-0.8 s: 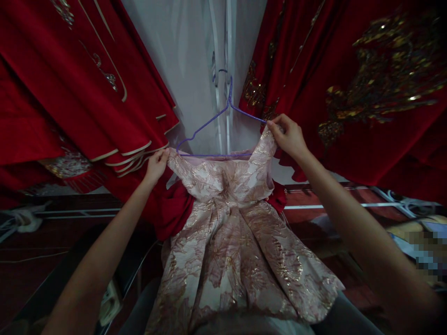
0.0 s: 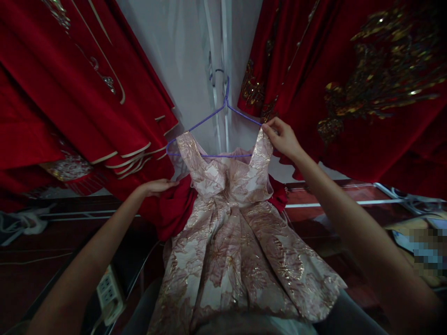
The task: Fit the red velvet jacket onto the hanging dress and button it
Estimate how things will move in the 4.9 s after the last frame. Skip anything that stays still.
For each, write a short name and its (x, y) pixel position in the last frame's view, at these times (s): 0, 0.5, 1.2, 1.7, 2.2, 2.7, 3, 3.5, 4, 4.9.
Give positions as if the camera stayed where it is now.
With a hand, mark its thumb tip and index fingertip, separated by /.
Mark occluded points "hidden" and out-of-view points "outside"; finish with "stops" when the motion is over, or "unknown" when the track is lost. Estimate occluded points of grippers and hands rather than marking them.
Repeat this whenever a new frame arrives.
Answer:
red velvet jacket: (178, 205) (174, 194) (175, 200) (166, 183) (196, 166) (194, 165) (222, 140) (226, 140) (229, 138) (232, 159)
purple wire hanger: (226, 127) (226, 127) (227, 127) (226, 127) (225, 128) (224, 129) (225, 128) (227, 127) (227, 127) (225, 106)
left hand: (180, 181)/(176, 184) (172, 167)/(174, 168) (183, 178)/(184, 181) (171, 138)/(170, 137) (206, 122)/(204, 128) (201, 135)/(199, 141) (202, 136)/(200, 139) (207, 139)/(205, 140) (206, 140)/(203, 142) (230, 163)/(224, 154)
right hand: (264, 126)/(264, 130) (263, 125)/(264, 129) (264, 126)/(264, 129) (263, 126)/(266, 129) (258, 120)/(263, 131) (231, 148)/(237, 147) (252, 130)/(254, 122) (304, 125)/(300, 118) (289, 130)/(288, 124) (234, 166)/(234, 153)

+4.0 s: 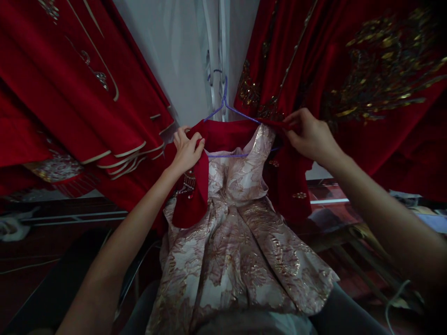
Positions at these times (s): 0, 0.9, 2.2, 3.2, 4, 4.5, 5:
red velvet jacket: (227, 138) (230, 159) (228, 159) (229, 159) (227, 166) stops
purple wire hanger: (225, 127) (223, 106) stops
left hand: (204, 140)/(201, 142) (229, 162)/(222, 154) (228, 166)/(228, 165) (224, 163)/(236, 173) (210, 184)/(210, 179) (202, 179)/(200, 178) (202, 176)/(203, 174)
right hand: (285, 131)/(284, 125) (233, 165)/(232, 152) (230, 162)/(226, 152) (252, 172)/(252, 171) (217, 188)/(222, 178) (210, 180)/(212, 173) (212, 177)/(211, 173)

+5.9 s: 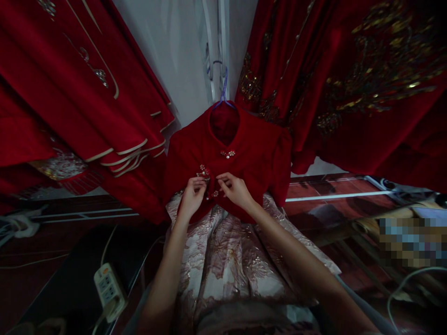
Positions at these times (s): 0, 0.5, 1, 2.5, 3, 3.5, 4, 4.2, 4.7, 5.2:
left hand: (206, 186)/(203, 181) (212, 203)/(211, 197) (211, 203)/(209, 198) (214, 202)/(212, 199) (215, 202)/(213, 202) (203, 181)/(203, 178) (206, 175)/(207, 173) (213, 172)/(215, 172) (230, 157)/(229, 153) (232, 158)/(235, 156)
right hand: (218, 182)/(216, 179) (217, 199)/(220, 199) (217, 201)/(220, 198) (221, 202)/(222, 195) (220, 203)/(220, 198) (224, 213)/(223, 207) (225, 213)/(224, 207) (227, 214)/(226, 207) (238, 216)/(238, 210) (244, 194)/(240, 192)

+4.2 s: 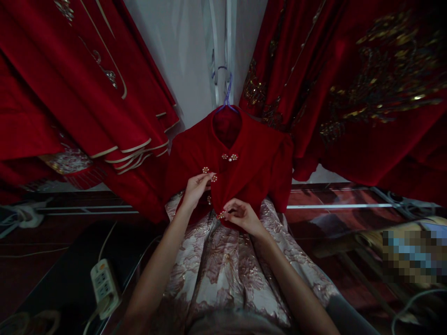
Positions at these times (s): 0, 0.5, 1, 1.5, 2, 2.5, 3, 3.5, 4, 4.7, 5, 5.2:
pink and gold brocade dress: (233, 235) (233, 235) (233, 235) (233, 235) (233, 235) (233, 235) (236, 230) (238, 231) (234, 248) (238, 243) (239, 241) (241, 236)
red velvet jacket: (229, 166) (231, 167) (230, 168) (229, 169) (229, 135) (208, 160) (188, 184) stops
purple wire hanger: (227, 105) (227, 105) (227, 105) (227, 105) (227, 105) (227, 105) (227, 105) (227, 105) (227, 105) (225, 128) stops
left hand: (214, 174)/(215, 174) (231, 160)/(230, 156) (233, 161)/(236, 159) (233, 154)/(233, 150) (176, 142)/(170, 125) unknown
right hand: (225, 217)/(225, 210) (236, 220)/(237, 213) (243, 198)/(239, 196) (239, 141)/(235, 134) (253, 143)/(272, 132) unknown

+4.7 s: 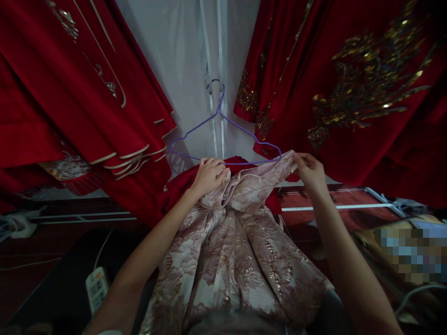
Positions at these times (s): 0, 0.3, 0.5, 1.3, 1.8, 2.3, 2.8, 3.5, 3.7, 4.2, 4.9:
pink and gold brocade dress: (233, 244) (234, 241) (235, 236) (228, 233) stops
red velvet jacket: (183, 188) (183, 188) (183, 188) (183, 188) (183, 188) (172, 201) (186, 180) (194, 171) (196, 165) (220, 144) (223, 145)
left hand: (228, 170)/(227, 174) (230, 170)/(228, 174) (237, 169)/(236, 172) (163, 161)/(166, 163) (184, 142)/(188, 142) (174, 181)/(170, 183) (202, 135)/(201, 140) (197, 146)/(198, 148) (195, 146)/(197, 145) (201, 149)/(200, 150) (204, 150)/(202, 149)
right hand: (293, 155)/(292, 156) (289, 146)/(288, 147) (267, 133)/(267, 135) (261, 131)/(262, 132) (261, 131)/(265, 134) (260, 131)/(264, 135) (263, 130)/(267, 135) (230, 158)/(234, 157) (234, 153)/(237, 149) (283, 132)/(283, 124) (285, 134)/(282, 129)

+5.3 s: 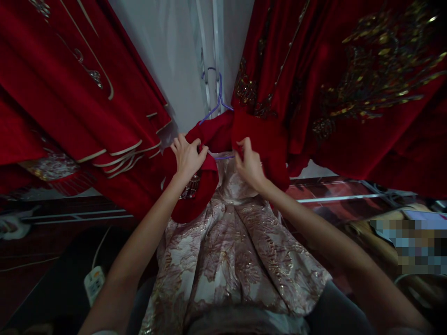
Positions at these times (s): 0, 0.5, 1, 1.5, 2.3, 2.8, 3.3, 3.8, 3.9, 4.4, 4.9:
red velvet jacket: (225, 147) (225, 155) (224, 157) (224, 158) (224, 157) (223, 160) stops
purple wire hanger: (220, 116) (218, 104) stops
left hand: (205, 147)/(202, 147) (221, 160)/(219, 153) (218, 163)/(215, 160) (220, 163)/(219, 160) (223, 164)/(222, 163) (218, 161)/(223, 160) (221, 168)/(225, 164) (185, 169)/(194, 177) (186, 170)/(194, 177) (187, 172)/(192, 173) (190, 174)/(193, 173)
right hand: (238, 149)/(237, 142) (230, 158)/(231, 151) (225, 164)/(224, 156) (225, 161)/(224, 158) (224, 162)/(223, 154) (227, 171)/(232, 150) (240, 191)/(238, 180) (208, 185)/(209, 178) (205, 180)/(204, 175) (205, 176)/(202, 172) (203, 176)/(201, 173)

